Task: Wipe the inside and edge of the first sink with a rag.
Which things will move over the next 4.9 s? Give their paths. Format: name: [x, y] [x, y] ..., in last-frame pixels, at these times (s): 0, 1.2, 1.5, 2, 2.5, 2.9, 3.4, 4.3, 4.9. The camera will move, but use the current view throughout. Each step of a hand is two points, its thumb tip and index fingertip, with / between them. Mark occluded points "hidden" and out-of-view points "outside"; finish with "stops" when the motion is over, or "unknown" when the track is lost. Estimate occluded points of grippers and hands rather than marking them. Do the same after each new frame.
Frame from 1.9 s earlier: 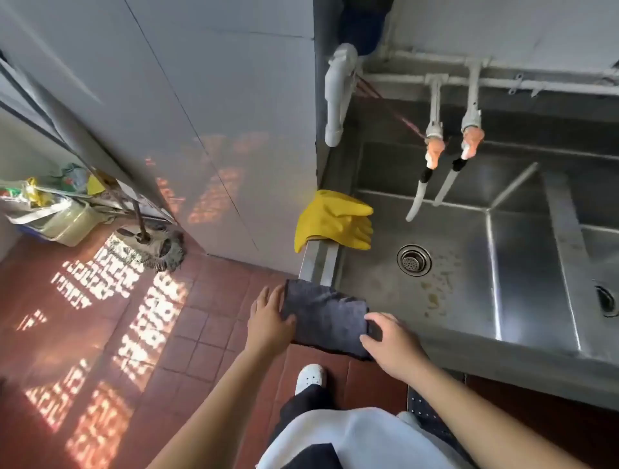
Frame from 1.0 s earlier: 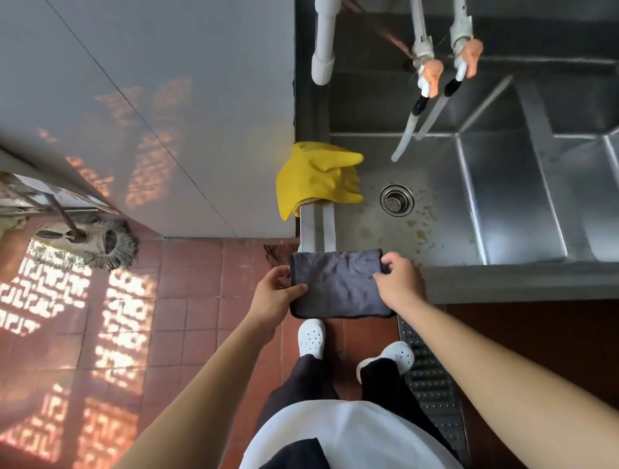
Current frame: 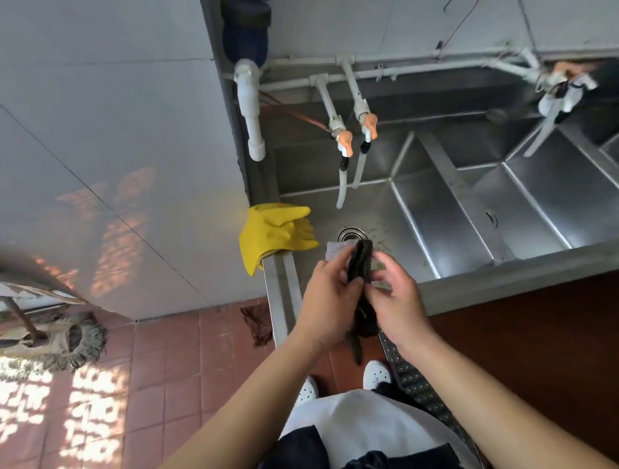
dark gray rag: [361, 285] [446, 258] [450, 256] [393, 250] [325, 226] [306, 204] [301, 200] [309, 208] [324, 266]
left hand: [353, 278]/[360, 241] [427, 266]/[425, 245] [427, 275]/[426, 254] [389, 255]/[381, 251] [327, 229]/[325, 225] [314, 219]/[307, 203] [319, 203]/[305, 195] [328, 209]/[315, 201] [344, 272]/[330, 257]
right hand: [361, 282]/[362, 249] [468, 249]/[457, 247] [463, 246]/[453, 235] [406, 218]/[403, 205] [384, 262]/[385, 257] [385, 245]/[393, 232] [384, 259]/[397, 233] [386, 263]/[397, 236] [387, 264]/[397, 235]

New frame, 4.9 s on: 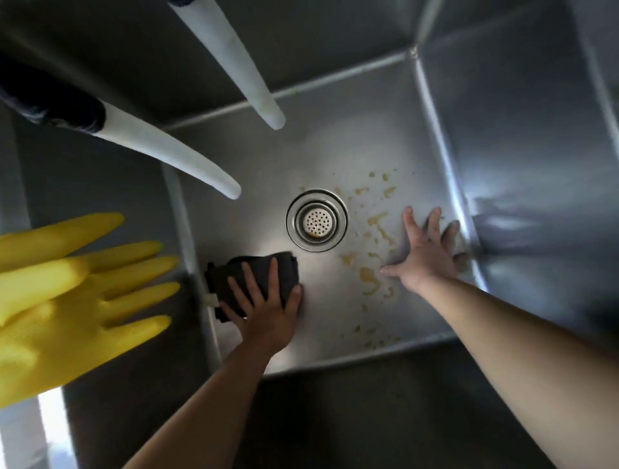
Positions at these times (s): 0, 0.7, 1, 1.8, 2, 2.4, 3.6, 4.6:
dark gray rag: [253, 282] [215, 167] [241, 255] [233, 273] [248, 334] [265, 340] [271, 319] [303, 169]
left hand: [296, 288]/[266, 262] [263, 162]/[232, 144] [286, 258]/[258, 232] outside outside outside outside [267, 287]/[250, 262]
right hand: [380, 270]/[410, 205] [380, 271]/[410, 206] [381, 272]/[408, 208] [228, 301]/[211, 275] [262, 364]/[230, 357] [262, 379]/[245, 366] [260, 357]/[241, 333] [279, 203]/[270, 178]

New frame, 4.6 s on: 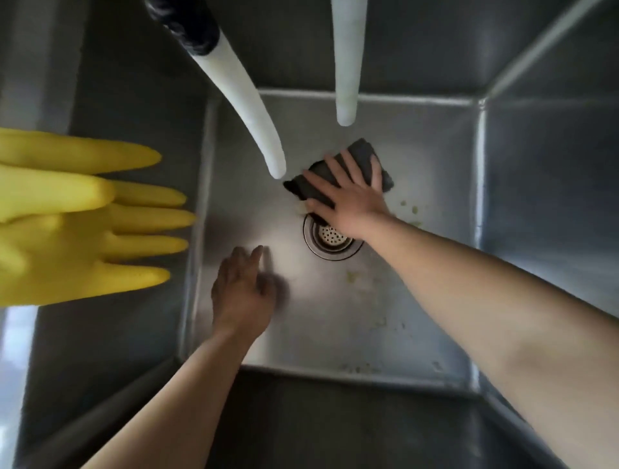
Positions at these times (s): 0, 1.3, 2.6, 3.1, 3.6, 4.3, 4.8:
dark gray rag: [340, 174] [436, 204] [445, 204] [425, 249] [442, 292] [472, 357] [512, 335]
left hand: [266, 276]/[256, 246] [283, 272]/[255, 249] [282, 269]/[253, 244] [283, 267]/[254, 243] [283, 266]/[254, 242] [299, 278]/[279, 239] [474, 340]/[468, 295]
right hand: [306, 198]/[304, 171] [402, 213]/[415, 189] [411, 214]/[424, 187] [386, 267]/[393, 233] [447, 329]/[413, 302] [528, 355]/[531, 289] [606, 409]/outside

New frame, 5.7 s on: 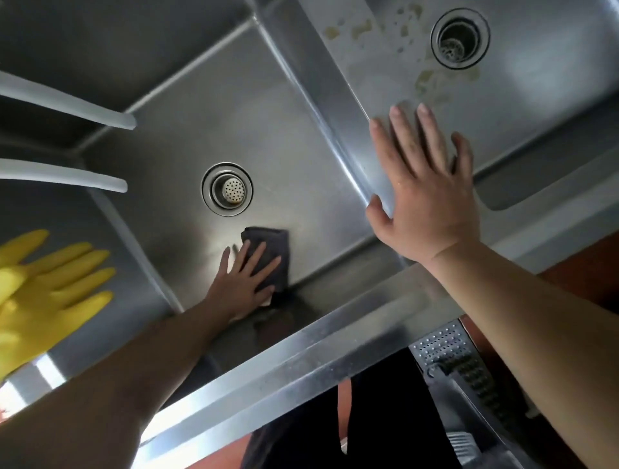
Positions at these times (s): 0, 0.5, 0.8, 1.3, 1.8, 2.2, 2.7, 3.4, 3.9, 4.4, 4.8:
dark gray rag: [265, 259] [334, 218] [330, 222] [291, 267] [248, 337] [296, 300] [288, 309] [333, 332] outside [199, 165] [236, 151]
left hand: [273, 286]/[275, 260] [340, 202]/[339, 173] [328, 196]/[328, 188] [294, 262]/[300, 241] [244, 352]/[271, 332] [323, 284]/[327, 280] [313, 306]/[314, 294] [364, 299]/[367, 298] [228, 378]/[214, 346] [206, 289]/[188, 267] [211, 218]/[206, 216]
right hand: [380, 194]/[385, 118] [378, 192]/[384, 118] [378, 192]/[384, 118] [379, 196]/[384, 118] [378, 196]/[383, 118] [377, 197]/[384, 119] [378, 192]/[383, 118] [374, 202]/[377, 136] [248, 363]/[208, 344] [257, 156]/[235, 139] [272, 182]/[254, 156]

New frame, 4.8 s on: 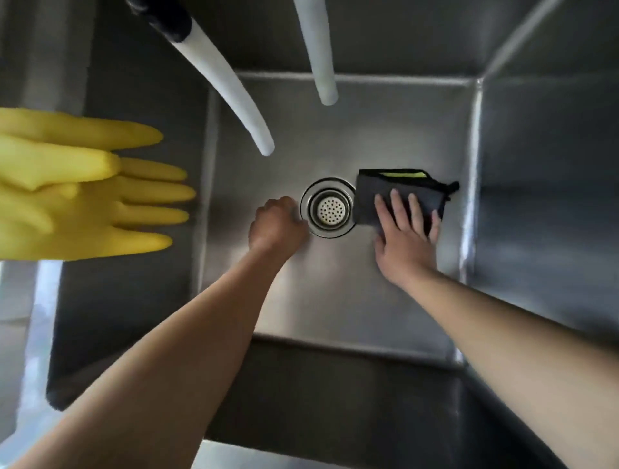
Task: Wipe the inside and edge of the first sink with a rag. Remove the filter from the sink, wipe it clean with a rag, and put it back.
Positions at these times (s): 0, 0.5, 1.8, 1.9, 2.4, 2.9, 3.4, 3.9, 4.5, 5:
dark gray rag: [401, 197] [399, 232] [345, 238] [347, 242] [347, 238] [352, 266] [349, 260] [352, 261] [347, 263] [348, 265]
perforated metal sink filter: [331, 209] [329, 211] [344, 232] [349, 237] [353, 239] [358, 261] [356, 257] [365, 262] [354, 263] [359, 259]
left hand: [299, 224]/[294, 217] [316, 208]/[296, 191] [328, 221]/[319, 217] [333, 223]/[320, 215] [330, 245]/[338, 220] [343, 267]/[339, 239] [328, 277]/[333, 253] [324, 278]/[339, 250] [318, 284]/[320, 264] [323, 281]/[322, 260]
right hand: [379, 233]/[381, 197] [373, 269]/[379, 235] [351, 217]/[339, 217] [354, 232]/[343, 219] [370, 238]/[357, 223] [360, 262]/[388, 221] [353, 276]/[359, 237] [356, 287]/[359, 236] [345, 282]/[355, 237] [345, 288]/[362, 228]

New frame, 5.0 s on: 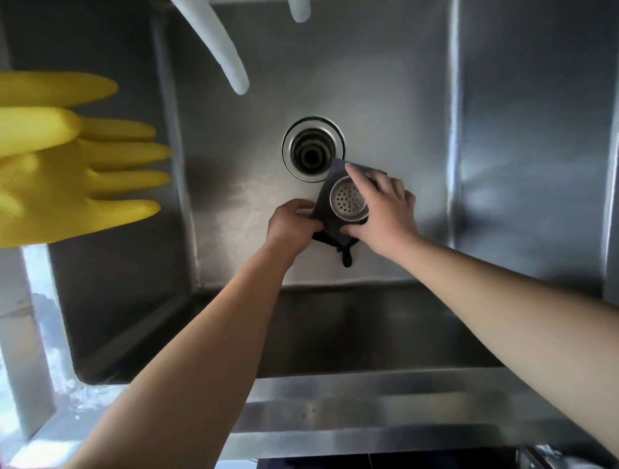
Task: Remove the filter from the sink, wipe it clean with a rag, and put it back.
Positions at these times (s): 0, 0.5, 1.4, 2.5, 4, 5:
dark gray rag: [340, 206] [339, 209] [339, 215] [342, 193] [325, 244] [313, 260]
perforated metal sink filter: [351, 198] [378, 194] [369, 204] [384, 203] [355, 221] [342, 231]
left hand: [319, 226]/[314, 205] [325, 231]/[327, 226] [334, 231]/[364, 221] [342, 242]/[336, 180] [330, 237]/[339, 201] [316, 234]/[310, 208]
right hand: [342, 228]/[351, 165] [364, 220]/[381, 174] [361, 226]/[359, 180] [391, 199]/[377, 181] [360, 245]/[358, 193] [353, 255]/[333, 205]

